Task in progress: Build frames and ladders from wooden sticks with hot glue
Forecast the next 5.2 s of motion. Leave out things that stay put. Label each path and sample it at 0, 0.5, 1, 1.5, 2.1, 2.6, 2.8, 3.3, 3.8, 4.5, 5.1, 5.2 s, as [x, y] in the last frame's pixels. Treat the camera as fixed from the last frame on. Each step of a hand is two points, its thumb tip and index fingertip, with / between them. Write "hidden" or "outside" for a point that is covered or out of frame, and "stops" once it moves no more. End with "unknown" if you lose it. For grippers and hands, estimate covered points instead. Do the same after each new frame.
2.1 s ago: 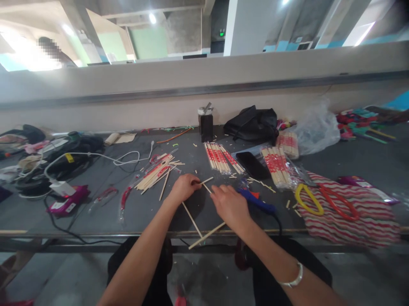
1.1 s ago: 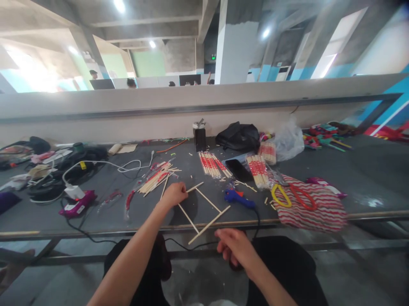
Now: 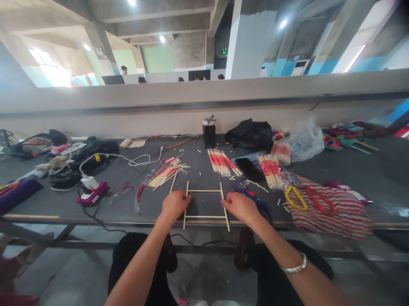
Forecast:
left hand: [189, 196]/[185, 201] [188, 197]/[185, 202] [189, 196]/[185, 202] [186, 191]/[182, 200] [175, 180]/[172, 182] [180, 183]/[179, 187] [180, 184]/[178, 189] [180, 183]/[178, 189] [181, 181]/[178, 188] [219, 186]/[226, 188] [219, 190]/[222, 193] [220, 190]/[220, 193]
right hand: [224, 199]/[228, 206] [223, 199]/[229, 207] [224, 198]/[230, 207] [229, 192]/[234, 203] [247, 180]/[248, 189] [256, 180]/[256, 184] [278, 180]/[278, 184] [290, 183]/[291, 185] [263, 182]/[263, 183] [223, 199]/[227, 203] stops

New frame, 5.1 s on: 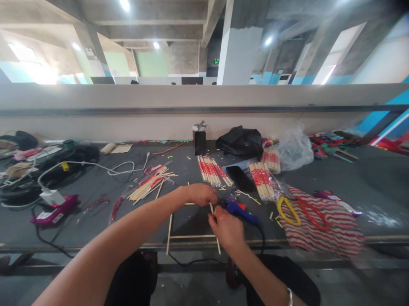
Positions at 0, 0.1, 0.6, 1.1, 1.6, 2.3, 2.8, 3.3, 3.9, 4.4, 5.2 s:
left hand: [208, 203]/[211, 207] [209, 203]/[210, 207] [211, 204]/[208, 207] [210, 202]/[208, 207] [210, 202]/[209, 207] [209, 203]/[209, 206] [208, 202]/[214, 204] [169, 201]/[167, 208] [173, 215]/[169, 220] [173, 216]/[169, 220] [172, 222]/[165, 230]

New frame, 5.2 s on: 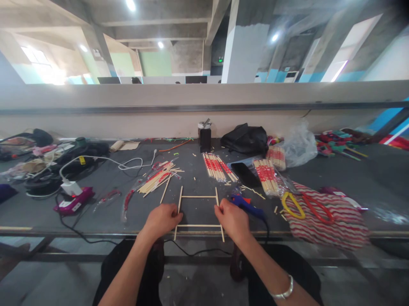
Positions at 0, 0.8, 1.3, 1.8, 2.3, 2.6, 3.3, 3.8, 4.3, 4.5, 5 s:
thin wooden stick: [165, 190] [165, 190] [165, 190] [165, 190] [165, 190] [165, 190] [165, 190] [165, 190] [165, 190] [167, 175] [166, 155]
left hand: [180, 213]/[174, 220] [179, 214]/[176, 221] [174, 197]/[169, 205] [167, 186]/[164, 189] [170, 189]/[166, 194] [184, 201]/[177, 211] [181, 202]/[177, 210] [183, 202]/[177, 212] [165, 194]/[161, 198] [164, 197]/[161, 201] [166, 186]/[163, 191]
right hand: [218, 206]/[222, 211] [218, 206]/[222, 211] [218, 205]/[222, 212] [225, 198]/[228, 206] [221, 204]/[222, 209] [218, 207]/[222, 213] [219, 208]/[223, 213] [218, 207]/[223, 214] [223, 199]/[226, 205] [223, 199]/[226, 204] [221, 199]/[222, 205]

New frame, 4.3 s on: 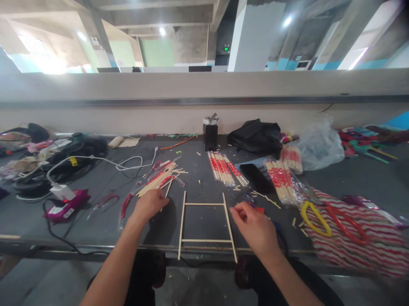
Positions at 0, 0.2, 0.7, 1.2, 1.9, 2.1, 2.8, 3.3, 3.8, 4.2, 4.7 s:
thin wooden stick: [169, 190] [168, 194] [167, 189] [164, 180] [203, 194] [204, 197] [203, 205] stops
left hand: [166, 199]/[162, 203] [165, 202]/[162, 206] [168, 192]/[164, 198] [162, 182]/[165, 178] [193, 195]/[196, 196] [189, 193]/[190, 195] [181, 200]/[180, 205] [182, 203]/[182, 207] stops
right hand: [233, 209]/[236, 215] [233, 208]/[235, 214] [230, 209]/[231, 215] [228, 210]/[227, 215] [221, 193]/[217, 189] [223, 197]/[219, 199] [221, 203]/[219, 206] [219, 204]/[217, 206] [219, 204]/[217, 206] [219, 204]/[217, 206] [222, 203]/[218, 200]

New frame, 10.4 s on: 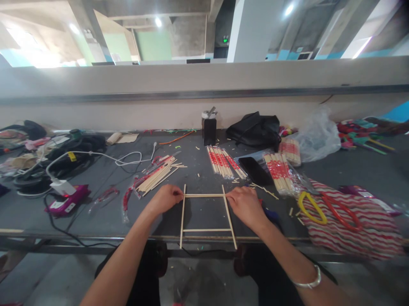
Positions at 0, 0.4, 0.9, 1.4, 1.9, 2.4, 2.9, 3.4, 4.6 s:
thin wooden stick: hidden hidden hidden hidden hidden hidden hidden [160, 178] [214, 215]
left hand: [182, 197]/[183, 201] [182, 196]/[182, 201] [181, 190]/[180, 194] [181, 191]/[179, 197] [159, 185]/[160, 185] [157, 185]/[157, 187] [153, 185]/[154, 188] [152, 187]/[153, 189] [194, 221]/[194, 226]
right hand: [230, 196]/[226, 200] [230, 195]/[227, 199] [231, 193]/[227, 194] [232, 192]/[228, 193] [236, 188]/[231, 186] [237, 187]/[231, 185] [237, 187]/[231, 185] [236, 187]/[230, 185] [239, 213]/[231, 208]

